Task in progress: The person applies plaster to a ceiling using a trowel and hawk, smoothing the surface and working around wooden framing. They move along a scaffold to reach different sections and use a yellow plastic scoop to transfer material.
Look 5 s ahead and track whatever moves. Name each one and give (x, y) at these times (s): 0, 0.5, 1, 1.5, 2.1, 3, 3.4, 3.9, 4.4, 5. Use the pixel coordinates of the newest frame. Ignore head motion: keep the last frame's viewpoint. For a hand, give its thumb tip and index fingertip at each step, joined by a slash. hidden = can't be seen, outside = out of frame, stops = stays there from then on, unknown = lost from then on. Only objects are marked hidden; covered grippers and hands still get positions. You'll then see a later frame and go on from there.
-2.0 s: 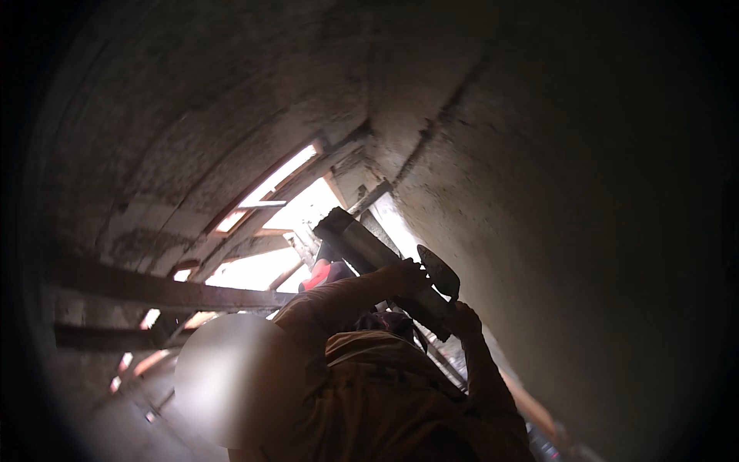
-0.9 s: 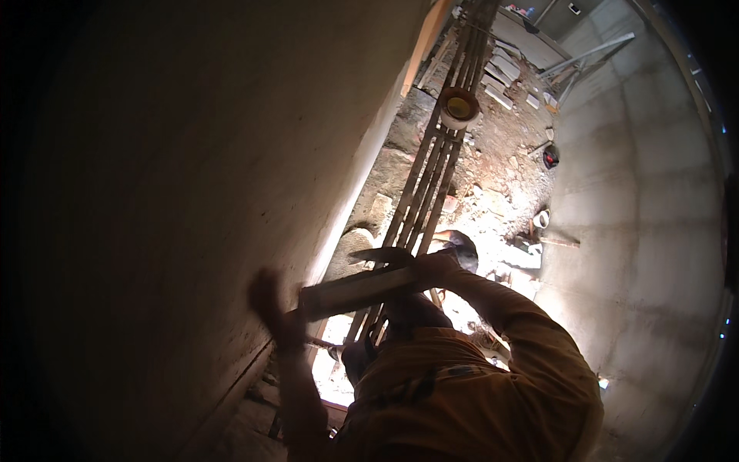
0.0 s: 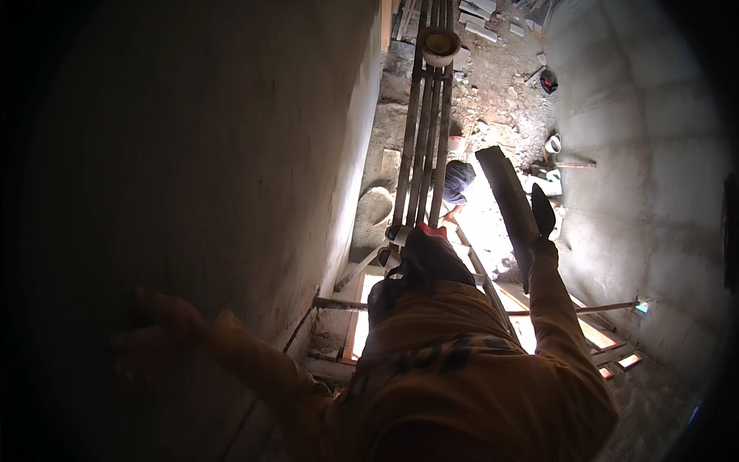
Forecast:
long wooden plastering float: (512, 211) (498, 255) (499, 222) (505, 169) (514, 169) (487, 68) (431, 37) (431, 42) (380, 128) (390, 110)
pointed metal trowel: (543, 214) (526, 258) (526, 229) (533, 175) (542, 177) (513, 63) (436, 24) (418, 29) (414, 67) (419, 49)
left hand: (142, 288)/(112, 343) (146, 280)/(113, 335) (131, 287)/(112, 350) (147, 104)/(88, 151) (123, 105)/(70, 158) (160, 61)/(103, 116) (387, 29)/(363, 17) (423, 51)/(407, 55) (384, 128)/(366, 135) (381, 116)/(363, 119)
right hand: (533, 243)/(540, 242) (518, 282)/(520, 284) (520, 250)/(520, 255) (530, 202)/(531, 206) (533, 197)/(537, 204) (523, 85)/(524, 86) (469, 37)/(470, 34) (446, 33)/(441, 30) (438, 67)/(438, 68) (437, 55)/(435, 57)

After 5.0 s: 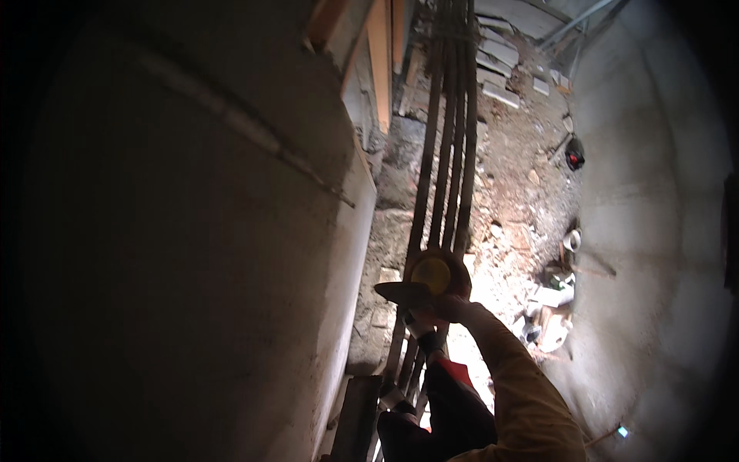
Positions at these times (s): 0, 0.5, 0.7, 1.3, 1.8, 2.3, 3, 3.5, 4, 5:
long wooden plastering float: (356, 425) (291, 372) (275, 366) (267, 360) (277, 322) (293, 308) (297, 306) (352, 229) (396, 92) (432, 43)
pointed metal trowel: (404, 295) (498, 279) (529, 294) (560, 349) (586, 329) (614, 251) (615, 146) (539, 36) (472, 5) (425, 27)
orange bucket with yellow scoop: (439, 278) (475, 311) (493, 328) (512, 376) (533, 338) (558, 276) (569, 180) (525, 66) (468, 21) (453, 15)
left hand: (342, 460)/(325, 459) (283, 414)/(257, 404) (261, 401)/(240, 385) (262, 391)/(235, 371) (266, 352)/(243, 333) (281, 333)/(254, 322) (288, 325)/(262, 318) (354, 233)/(319, 252) (399, 73)/(370, 88) (434, 41)/(421, 46)
right hand: (430, 317)/(427, 311) (496, 311)/(497, 305) (522, 327)/(523, 320) (542, 373)/(542, 369) (564, 347)/(563, 345) (589, 281)/(586, 280) (599, 173)/(596, 176) (542, 54)/(546, 62) (480, 16)/(482, 17) (456, 28)/(454, 30)

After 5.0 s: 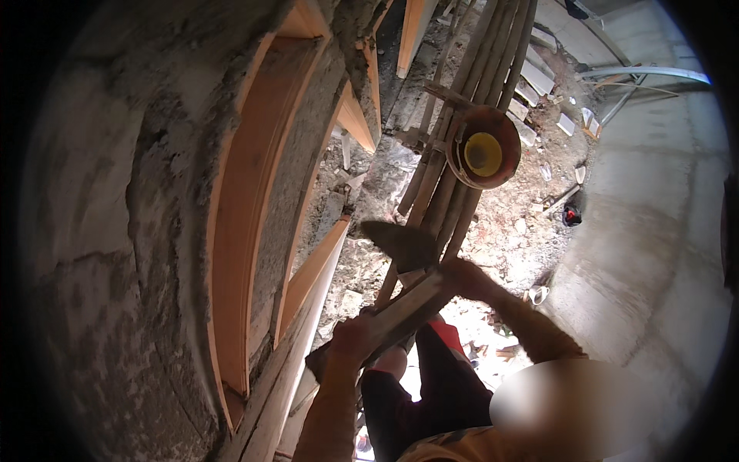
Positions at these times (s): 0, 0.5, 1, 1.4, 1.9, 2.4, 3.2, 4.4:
long wooden plastering float: (387, 320) (394, 317) (433, 227) (436, 214) (407, 207) stops
pointed metal trowel: (402, 245) (409, 266) (447, 201) (450, 188) (404, 211) (337, 245) (283, 336) (293, 313)
left hand: (385, 334)/(368, 328) (386, 321)/(374, 293) (251, 300)/(210, 296) (247, 306)/(211, 305) (245, 281)/(224, 282) (242, 266)/(229, 262) (346, 345)/(342, 340) (291, 361)/(284, 346)
right hand: (443, 278)/(442, 269) (434, 315)/(441, 296) (452, 234)/(461, 225) (453, 214)/(462, 208) (452, 197)/(454, 188) (352, 248)/(345, 238) (298, 327)/(295, 320) (319, 315)/(311, 309)

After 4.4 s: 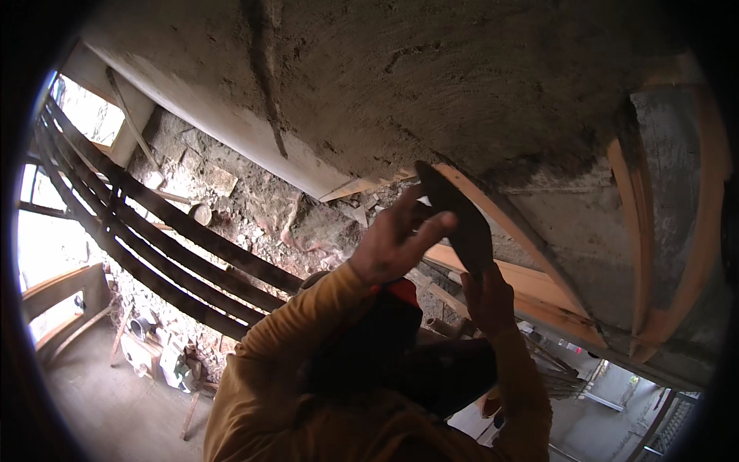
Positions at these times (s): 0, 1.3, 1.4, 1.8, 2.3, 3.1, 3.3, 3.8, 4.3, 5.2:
pointed metal trowel: (457, 219) (384, 214) (386, 206) (394, 183) (379, 204) (387, 193) (395, 177) (390, 180) (376, 192) (406, 185)
left hand: (446, 219)/(436, 191) (399, 233)/(389, 181) (405, 227)/(393, 178) (408, 206)/(402, 171) (388, 224)/(384, 197) (392, 214)/(393, 177) (398, 202)/(401, 166) (391, 206)/(395, 169) (381, 209)/(381, 180) (415, 209)/(406, 176)
right hand: (464, 277)/(475, 267) (393, 267)/(387, 268) (372, 267)/(374, 266) (349, 256)/(362, 252) (340, 268)/(343, 266) (338, 255)/(349, 252) (338, 248)/(347, 244) (333, 253)/(336, 244) (329, 255)/(338, 249) (377, 258)/(385, 256)

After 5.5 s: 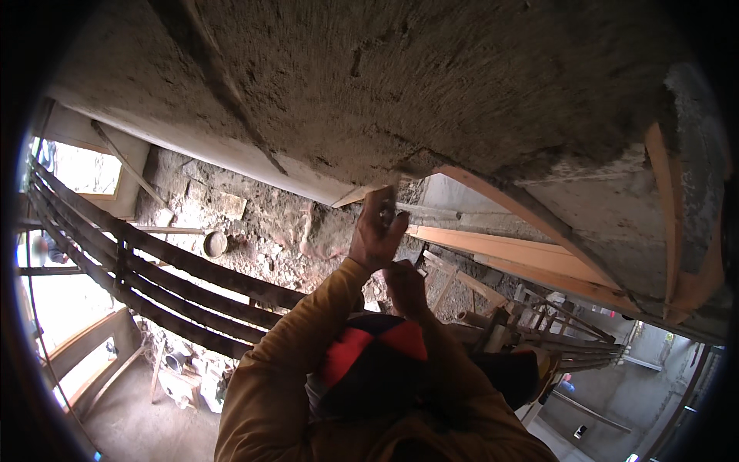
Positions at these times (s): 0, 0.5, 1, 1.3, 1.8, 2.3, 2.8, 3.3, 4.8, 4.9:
pointed metal trowel: (390, 208) (393, 188) (375, 199) (390, 190) (386, 192) (376, 203) (361, 230) (360, 210) stops
left hand: (404, 217)/(394, 190) (399, 219)/(397, 176) (381, 220)/(381, 188) (393, 212)/(390, 173) (391, 212)/(389, 176) (385, 212)/(380, 189) (368, 233)/(363, 230) (372, 208)/(369, 208) (363, 200)/(365, 206) (365, 198)/(366, 204)
right hand: (385, 276)/(386, 269) (348, 263)/(352, 262) (342, 263)/(341, 273) (345, 263)/(347, 262) (345, 266)/(348, 260) (360, 259)/(364, 264) (353, 284)/(358, 294) (359, 263)/(358, 272) (349, 261)/(352, 267) (350, 267)/(351, 267)

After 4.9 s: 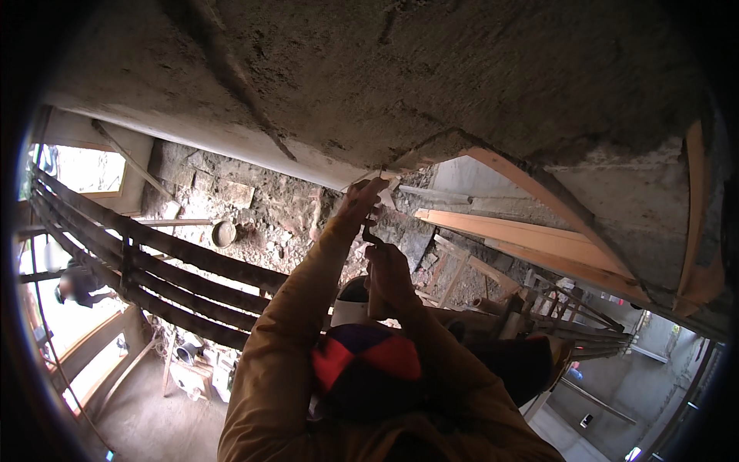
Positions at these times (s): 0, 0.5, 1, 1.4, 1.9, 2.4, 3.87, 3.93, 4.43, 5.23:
pointed metal trowel: (375, 196) (390, 194) (385, 187) (379, 199) (375, 201) (377, 189) (369, 200) (373, 197) stops
left hand: (382, 183)/(382, 190) (398, 197)/(399, 196) (395, 206)/(387, 177) (388, 219)/(383, 191) (383, 212)/(379, 193) (387, 205)/(382, 175) (382, 205)/(375, 192) (385, 203)/(377, 190) (380, 198)/(375, 190) (388, 199)/(385, 188)
right hand: (367, 256)/(368, 256) (386, 275)/(384, 279) (360, 254)/(359, 252) (357, 263)/(359, 259) (352, 256)/(356, 254) (354, 244)/(351, 248) (359, 255)/(358, 263) (361, 253)/(360, 262) (362, 252)/(363, 260) (366, 250)/(367, 261)

